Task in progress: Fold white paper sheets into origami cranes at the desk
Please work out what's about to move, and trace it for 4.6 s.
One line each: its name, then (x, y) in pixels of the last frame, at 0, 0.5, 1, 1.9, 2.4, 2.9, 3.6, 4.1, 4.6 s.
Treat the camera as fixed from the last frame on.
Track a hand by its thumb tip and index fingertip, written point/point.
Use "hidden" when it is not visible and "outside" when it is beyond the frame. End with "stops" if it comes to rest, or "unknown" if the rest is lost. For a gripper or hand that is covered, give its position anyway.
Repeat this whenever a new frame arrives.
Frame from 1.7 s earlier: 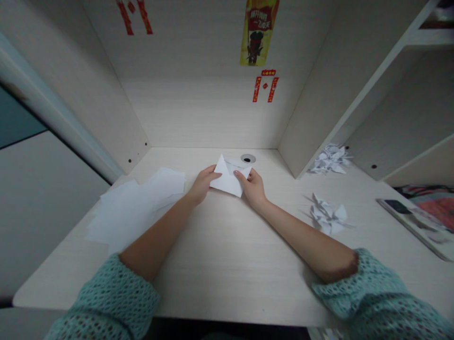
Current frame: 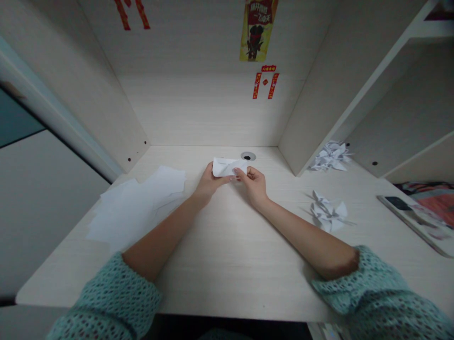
folded white paper sheet: (229, 167) (227, 171) (227, 172) (227, 181) (227, 180) (225, 176) (223, 176) (229, 170) (229, 170)
left hand: (233, 177)/(224, 163) (228, 173)/(220, 166) (227, 173)/(225, 164) (228, 174)/(228, 167) (227, 174)/(228, 167) (224, 170)/(220, 162) (222, 167)/(213, 160) (229, 173)/(228, 177) (224, 170)/(223, 169)
right hand: (237, 170)/(242, 179) (236, 172)/(241, 169) (236, 171)/(237, 164) (233, 173)/(233, 167) (233, 173)/(234, 167) (227, 177)/(228, 180) (227, 175)/(226, 180) (234, 171)/(232, 177) (230, 175)/(234, 184)

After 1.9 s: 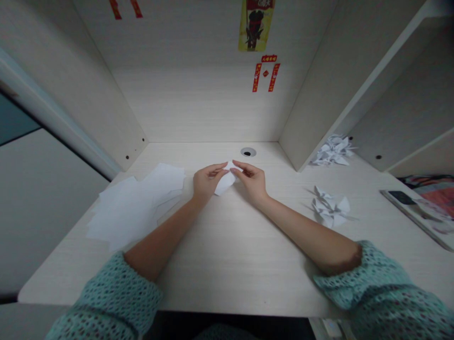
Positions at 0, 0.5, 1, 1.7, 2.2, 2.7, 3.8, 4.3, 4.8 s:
folded white paper sheet: (227, 178) (227, 177) (225, 172) (223, 173) (229, 166) (228, 167) (231, 162) (225, 161) (228, 166)
left hand: (228, 170)/(228, 164) (227, 171)/(227, 163) (224, 166)/(219, 158) (221, 163)/(212, 156) (228, 169)/(227, 174) (224, 166)/(223, 165) (230, 169)/(227, 171) (223, 165)/(221, 165) (226, 167)/(223, 167)
right hand: (233, 169)/(233, 163) (233, 170)/(234, 163) (227, 173)/(228, 176) (227, 172)/(226, 177) (234, 167)/(232, 173) (230, 171)/(234, 181) (235, 166)/(236, 174) (241, 162)/(239, 169) (231, 171)/(234, 176)

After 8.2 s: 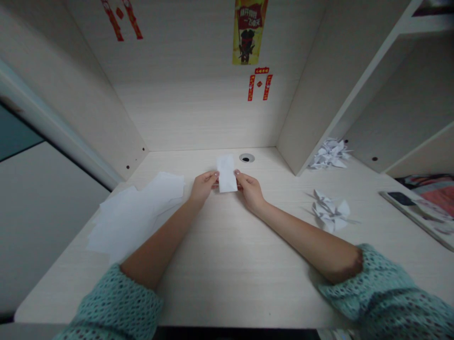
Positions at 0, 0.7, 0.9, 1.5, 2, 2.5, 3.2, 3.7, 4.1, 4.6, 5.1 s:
folded white paper sheet: (226, 174) (226, 177) (228, 177) (229, 176) (226, 176) (225, 175) (225, 179) (227, 181) (226, 184) (228, 189) (228, 189)
left hand: (221, 173)/(222, 177) (222, 174)/(224, 176) (230, 179)/(231, 175) (232, 181)/(232, 173) (221, 178)/(223, 184) (218, 178)/(221, 178) (217, 183)/(222, 181) (226, 185)/(221, 177) (225, 186)/(218, 176) (229, 191)/(219, 175) (229, 191)/(221, 176)
right hand: (236, 172)/(234, 184) (232, 177)/(230, 178) (232, 177)/(229, 179) (232, 176)/(230, 173) (235, 174)/(233, 176) (234, 174)/(236, 178) (235, 188)/(234, 183) (237, 183)/(239, 180) (235, 186)/(241, 171) (235, 186)/(233, 181) (234, 187)/(231, 182)

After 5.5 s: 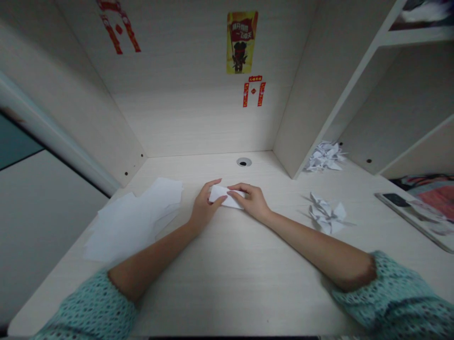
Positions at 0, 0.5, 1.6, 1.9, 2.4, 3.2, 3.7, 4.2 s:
folded white paper sheet: (226, 196) (226, 197) (227, 199) (228, 192) (228, 189) (227, 194) (217, 183) (220, 184)
left hand: (226, 197)/(220, 182) (226, 198)/(219, 180) (227, 199)/(221, 182) (227, 196)/(219, 183) (224, 191)/(224, 196) (230, 202)/(227, 207) (221, 189)/(221, 199) (221, 190)/(220, 199)
right hand: (230, 193)/(228, 190) (230, 193)/(229, 192) (230, 193)/(230, 195) (233, 188)/(232, 191) (234, 185)/(232, 188) (232, 188)/(231, 190) (224, 194)/(224, 197) (227, 193)/(228, 199)

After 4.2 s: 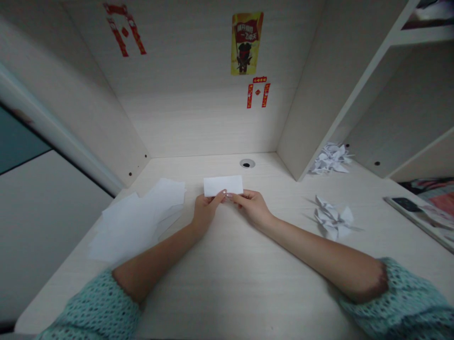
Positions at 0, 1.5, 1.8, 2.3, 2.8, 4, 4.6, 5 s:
folded white paper sheet: (223, 185) (219, 183) (227, 187) (229, 185) (229, 186) (230, 196) (227, 194) (227, 195)
left hand: (224, 191)/(223, 201) (221, 189)/(220, 199) (227, 194)/(224, 204) (220, 188)/(222, 197) (213, 186)/(219, 195) (227, 197)/(225, 204) (223, 192)/(223, 193) (228, 197)/(225, 186)
right hand: (230, 194)/(231, 201) (231, 194)/(231, 201) (229, 198)/(229, 200) (231, 196)/(234, 201) (230, 196)/(234, 202) (234, 193)/(232, 198) (231, 198)/(231, 198) (229, 204)/(230, 193)

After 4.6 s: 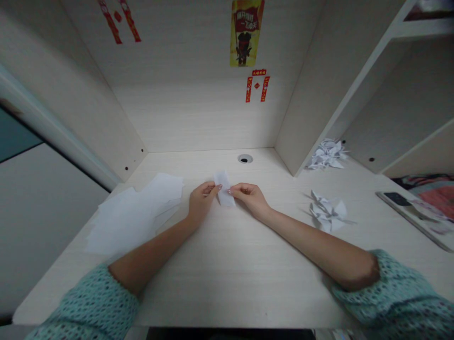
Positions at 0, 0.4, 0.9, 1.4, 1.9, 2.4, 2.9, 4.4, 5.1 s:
folded white paper sheet: (224, 189) (224, 190) (223, 188) (225, 185) (229, 186) (230, 176) (226, 183) (222, 183) (226, 185)
left hand: (221, 186)/(221, 188) (225, 191)/(223, 180) (224, 190)/(225, 181) (218, 188)/(223, 187) (221, 188)/(223, 194) (214, 187)/(218, 180) (211, 186)/(218, 177) (218, 184)/(219, 176) (224, 188)/(210, 170)
right hand: (229, 193)/(229, 192) (226, 198)/(228, 188) (227, 197)/(228, 187) (236, 184)/(232, 185) (242, 178)/(240, 181) (245, 177)/(243, 173) (241, 179)/(238, 175) (241, 180)/(234, 177) (240, 180)/(233, 179)

